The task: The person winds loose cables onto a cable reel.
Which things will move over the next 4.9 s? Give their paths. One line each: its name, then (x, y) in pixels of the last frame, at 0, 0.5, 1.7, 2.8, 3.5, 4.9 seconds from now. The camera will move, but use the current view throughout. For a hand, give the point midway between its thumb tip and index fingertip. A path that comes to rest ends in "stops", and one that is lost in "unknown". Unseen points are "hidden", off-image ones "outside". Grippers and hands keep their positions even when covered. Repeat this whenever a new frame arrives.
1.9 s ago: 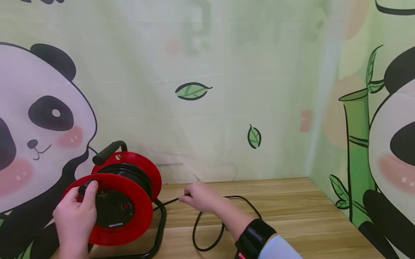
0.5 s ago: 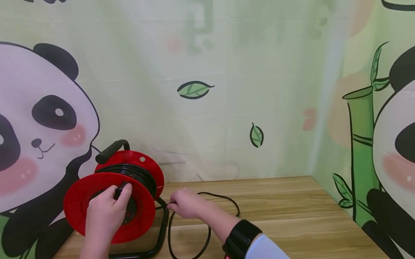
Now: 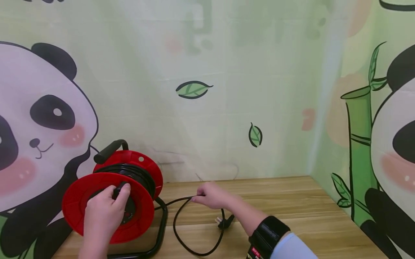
black power cable with plug: (192, 198) (217, 190) (242, 180) (222, 186) (206, 189) (174, 203)
left hand: (129, 188) (128, 188) (132, 189) (148, 211) (149, 225) (121, 237)
right hand: (196, 195) (215, 189) (241, 179) (222, 184) (206, 189) (178, 201)

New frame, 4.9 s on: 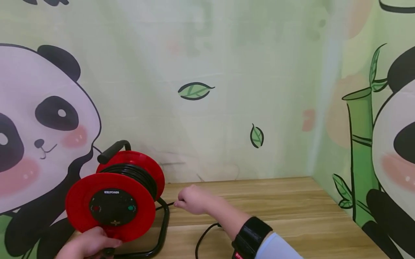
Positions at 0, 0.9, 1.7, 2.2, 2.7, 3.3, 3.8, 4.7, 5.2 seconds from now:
black power cable with plug: (176, 203) (178, 204) (230, 189) (238, 186) (236, 189) (227, 191) (213, 191) (214, 225) (213, 230)
left hand: (123, 236) (114, 233) (113, 233) (113, 233) (113, 230) (98, 227) (88, 215) (77, 194) (87, 185)
right hand: (180, 201) (179, 203) (227, 186) (232, 186) (231, 188) (220, 192) (207, 192) (188, 196) (179, 200)

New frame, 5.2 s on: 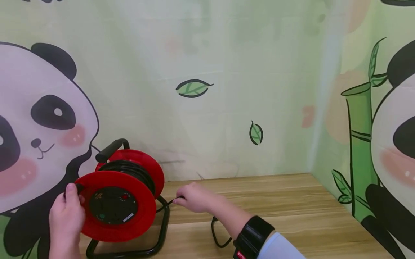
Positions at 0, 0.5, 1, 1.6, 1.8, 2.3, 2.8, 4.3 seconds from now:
black power cable with plug: (213, 227) (214, 234) (214, 232) (206, 198) (220, 195) (237, 193) (235, 195) (194, 209)
left hand: (85, 184) (98, 179) (98, 178) (88, 180) (91, 180) (92, 182) (96, 181) (148, 193)
right hand: (179, 198) (167, 204) (170, 204) (204, 197) (217, 194) (230, 193) (225, 193) (187, 207)

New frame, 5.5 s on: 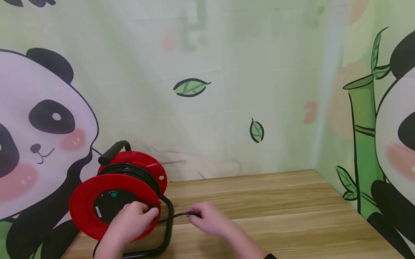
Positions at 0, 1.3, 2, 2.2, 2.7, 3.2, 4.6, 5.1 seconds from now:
black power cable with plug: (189, 214) (222, 195) (213, 200) (209, 202) (199, 206) (192, 206) (168, 221) (163, 236)
left hand: (155, 210) (156, 214) (153, 227) (151, 230) (138, 236) (124, 236) (84, 205) (84, 197)
right hand: (187, 211) (237, 191) (225, 196) (221, 199) (209, 201) (198, 202) (163, 216) (160, 225)

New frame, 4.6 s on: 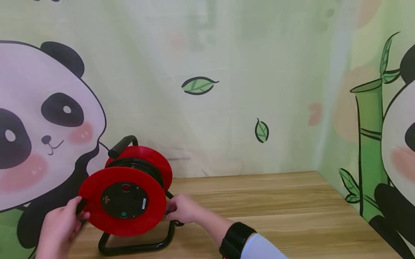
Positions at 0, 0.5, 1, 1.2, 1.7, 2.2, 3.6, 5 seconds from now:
black power cable with plug: (172, 217) (168, 230) (154, 234) (152, 235) (139, 238) (142, 166) (140, 167) (137, 165)
left hand: (92, 197) (92, 189) (93, 187) (95, 186) (106, 179) (131, 175) (161, 199) (158, 222)
right hand: (168, 211) (165, 220) (170, 210) (179, 198) (210, 184) (236, 186) (265, 190) (264, 197)

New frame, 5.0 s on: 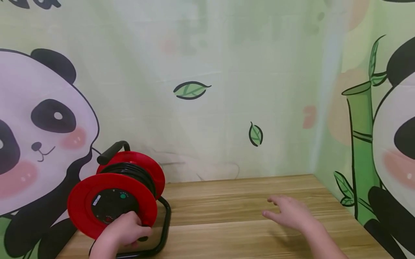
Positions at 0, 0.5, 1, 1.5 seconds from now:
left hand: (149, 228) (143, 233) (136, 235) (128, 236)

